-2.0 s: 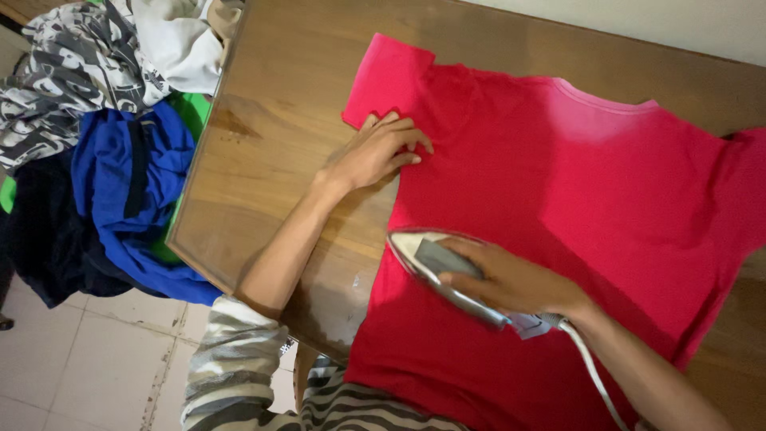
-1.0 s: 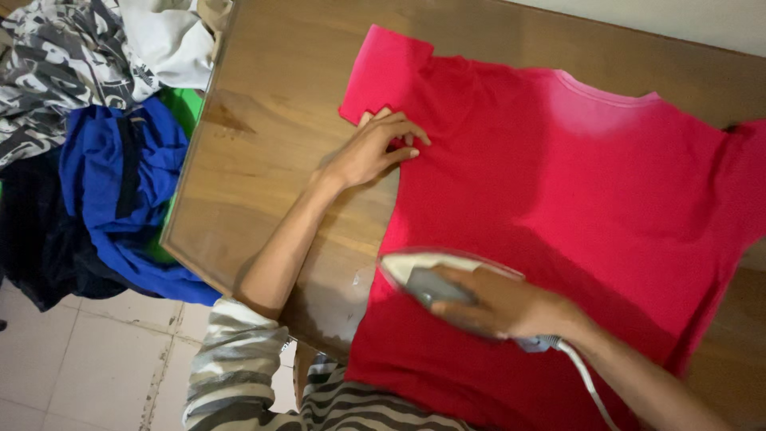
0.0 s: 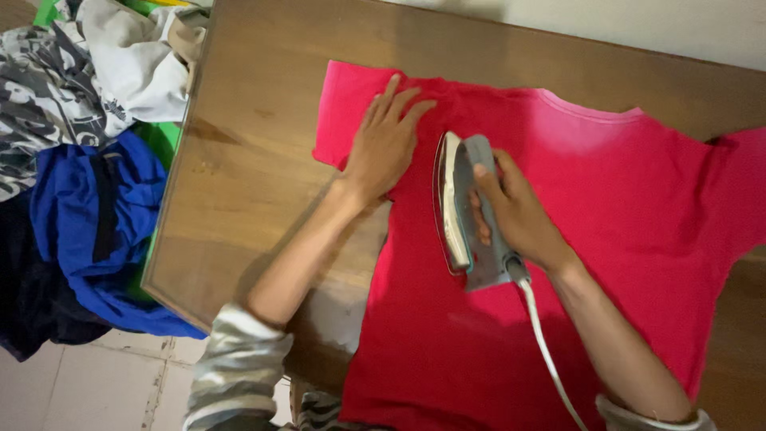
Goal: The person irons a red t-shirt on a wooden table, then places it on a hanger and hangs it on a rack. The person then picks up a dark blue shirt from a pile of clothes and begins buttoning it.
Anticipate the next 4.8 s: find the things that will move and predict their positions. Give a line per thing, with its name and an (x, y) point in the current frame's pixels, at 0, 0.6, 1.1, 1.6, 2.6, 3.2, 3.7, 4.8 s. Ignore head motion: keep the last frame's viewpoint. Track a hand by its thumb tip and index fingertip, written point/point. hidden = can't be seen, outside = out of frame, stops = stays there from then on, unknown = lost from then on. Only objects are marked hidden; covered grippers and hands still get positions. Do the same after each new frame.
red t-shirt: (563, 239) (563, 239) (563, 239) (563, 239) (563, 239) (509, 247) (505, 241) (525, 278)
grey and cream electric iron: (475, 213) (485, 188) (530, 190) (496, 194) (524, 172) (493, 166) (496, 160) (471, 180)
left hand: (415, 130)/(429, 96) (425, 133)/(426, 92) (432, 133)/(438, 90) (429, 138)/(440, 93) (420, 131)/(426, 84) (447, 82)/(440, 76) (445, 73)/(443, 71) (405, 125)/(420, 92)
right hand: (478, 166)/(468, 169) (493, 138)/(485, 123) (550, 142)/(547, 127) (510, 145)/(501, 135) (543, 115)/(538, 106) (496, 118)/(488, 113) (505, 103)/(499, 111) (475, 127)/(464, 130)

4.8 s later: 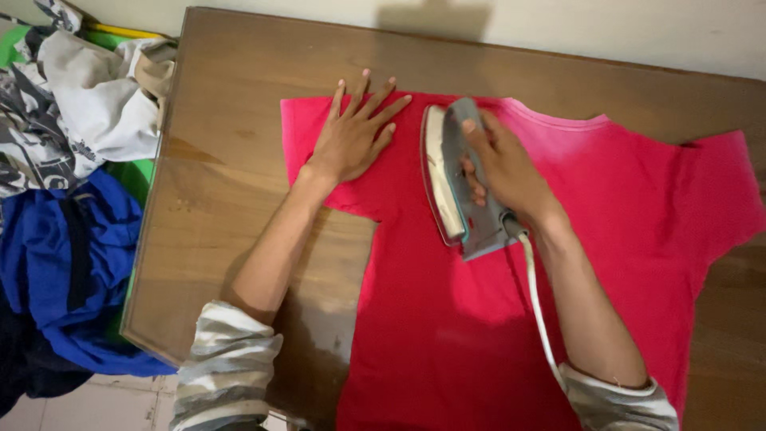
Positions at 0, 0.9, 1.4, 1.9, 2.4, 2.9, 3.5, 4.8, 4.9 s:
red t-shirt: (517, 263) (517, 263) (517, 263) (517, 263) (510, 276) (508, 263) (521, 265) (543, 274) (540, 277)
grey and cream electric iron: (462, 180) (443, 248) (493, 191) (571, 226) (629, 285) (738, 331) (592, 226) (509, 199) (506, 200)
left hand: (394, 128)/(408, 95) (397, 136)/(397, 99) (401, 144)/(399, 107) (395, 135)/(390, 100) (514, 180)/(514, 134) (594, 296)/(609, 250) (440, 267)/(469, 235) (427, 171)/(421, 165) (425, 170)/(421, 165)
right hand: (463, 126)/(453, 130) (440, 202)/(434, 205) (499, 133)/(497, 134) (596, 171)/(587, 182) (666, 238)/(653, 251) outside (598, 198)/(592, 186) (503, 172)/(513, 141) (499, 173)/(506, 131)

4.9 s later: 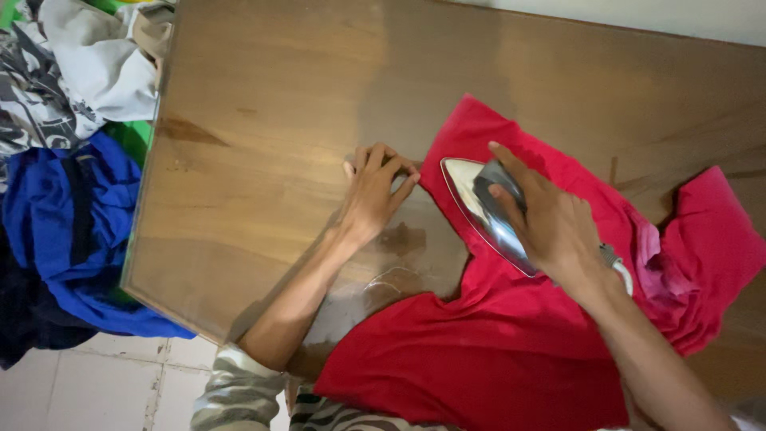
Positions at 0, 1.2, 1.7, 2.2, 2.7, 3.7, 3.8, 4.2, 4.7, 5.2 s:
red t-shirt: (539, 299) (548, 320) (546, 317) (549, 311) (537, 312) (538, 305) stops
grey and cream electric iron: (503, 215) (489, 224) (488, 215) (486, 203) (504, 209) (542, 198) (539, 204) (500, 198) (519, 195) (517, 198)
left hand: (419, 180)/(414, 175) (407, 178)/(403, 173) (407, 183)/(404, 177) (407, 187)/(404, 177) (405, 178)/(399, 163) (414, 170)/(419, 134) (413, 166)/(419, 130) (414, 168)/(419, 130) (417, 168)/(430, 131) (416, 165)/(425, 128)
right hand: (495, 188)/(501, 143) (473, 187)/(474, 147) (486, 175)/(481, 133) (482, 159)/(490, 120) (506, 165)/(508, 129) (548, 144)/(558, 114) (543, 156)/(550, 123) (497, 152)/(502, 120) (521, 148)/(536, 108) (516, 149)/(523, 112)

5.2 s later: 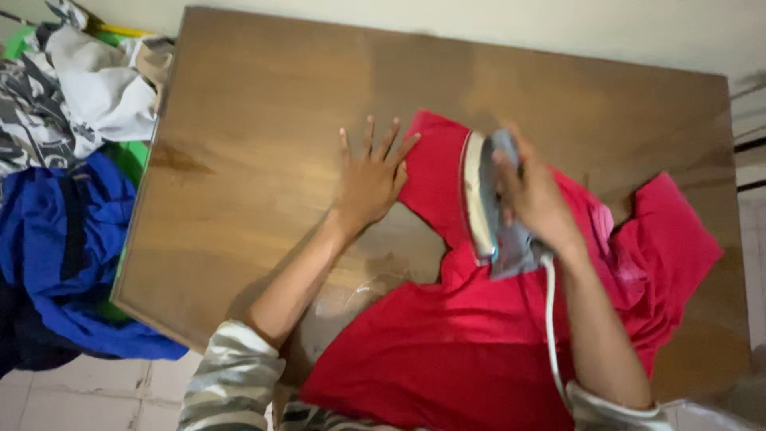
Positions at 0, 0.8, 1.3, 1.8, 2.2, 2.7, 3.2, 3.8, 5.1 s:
grey and cream electric iron: (498, 204) (476, 221) (478, 178) (461, 192) (470, 185) (508, 196) (459, 184) (444, 187) (505, 200)
left hand: (405, 169)/(415, 135) (408, 168)/(416, 132) (410, 168)/(419, 132) (410, 167)/(415, 129) (405, 166)/(414, 132) (399, 162)/(400, 132) (405, 196)/(396, 178) (399, 187)/(397, 174) (398, 178)/(409, 142)
right hand: (497, 157)/(506, 123) (474, 181)/(476, 145) (477, 132)/(485, 100) (460, 146)/(463, 116) (470, 135)/(478, 108) (511, 149)/(511, 119) (460, 132)/(469, 112) (463, 139)/(471, 114) (520, 149)/(531, 124)

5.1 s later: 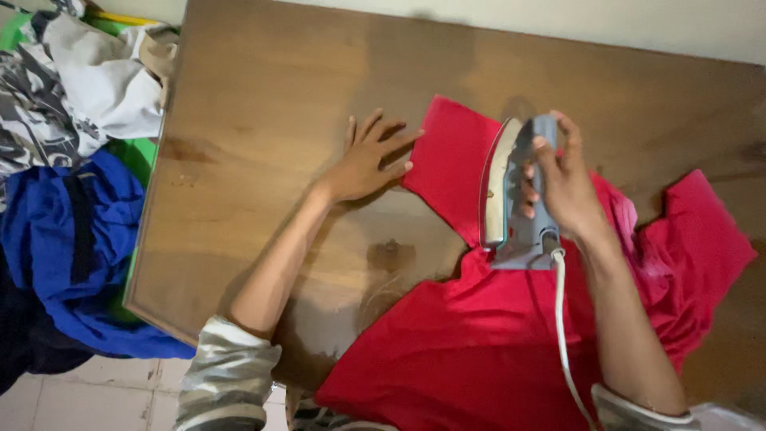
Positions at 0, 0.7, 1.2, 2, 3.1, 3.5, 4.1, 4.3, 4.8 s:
red t-shirt: (527, 290) (527, 290) (562, 263) (545, 244) (467, 271) (484, 264) (481, 264) (483, 266) (485, 259)
grey and cream electric iron: (521, 194) (527, 186) (680, 228) (746, 257) (660, 237) (626, 222) (615, 218) (611, 213) (657, 198)
left hand: (410, 172)/(421, 135) (408, 175)/(412, 132) (384, 152)/(389, 114) (435, 185)/(435, 142) (542, 267)/(554, 251) (543, 210)/(555, 162) (540, 207)/(542, 157) (539, 212)/(540, 158) (532, 209)/(534, 156)
right hand: (537, 141)/(548, 115) (535, 141)/(544, 111) (710, 181)/(717, 141) outside (687, 199)/(676, 190) (643, 179)/(648, 175) (635, 173)/(635, 169) (627, 164)/(633, 160) (687, 144)/(704, 144)

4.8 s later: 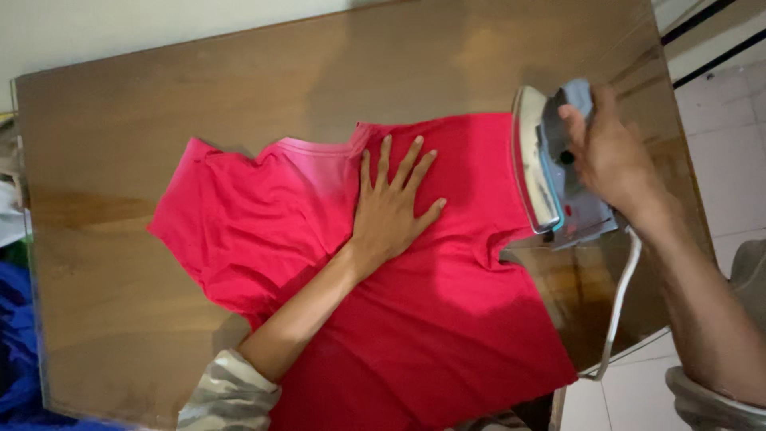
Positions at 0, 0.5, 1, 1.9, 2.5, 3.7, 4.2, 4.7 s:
red t-shirt: (371, 281) (378, 283) (381, 284) (386, 287) (383, 289) (366, 266) (355, 233) (405, 87)
grey and cream electric iron: (560, 165) (599, 173) (675, 150) (718, 139) (690, 141) stops
left hand: (443, 202)/(432, 150) (441, 202)/(428, 153) (431, 209)/(426, 161) (438, 196)/(423, 186) (414, 213)/(401, 178) (315, 246)/(306, 210) (228, 169)/(247, 107) outside
right hand: (564, 112)/(585, 106) (608, 119)/(633, 99) (727, 131)/(721, 120) outside/(765, 180) (756, 240)/outside (387, 154)/(373, 148) (463, 93)/(452, 88) outside

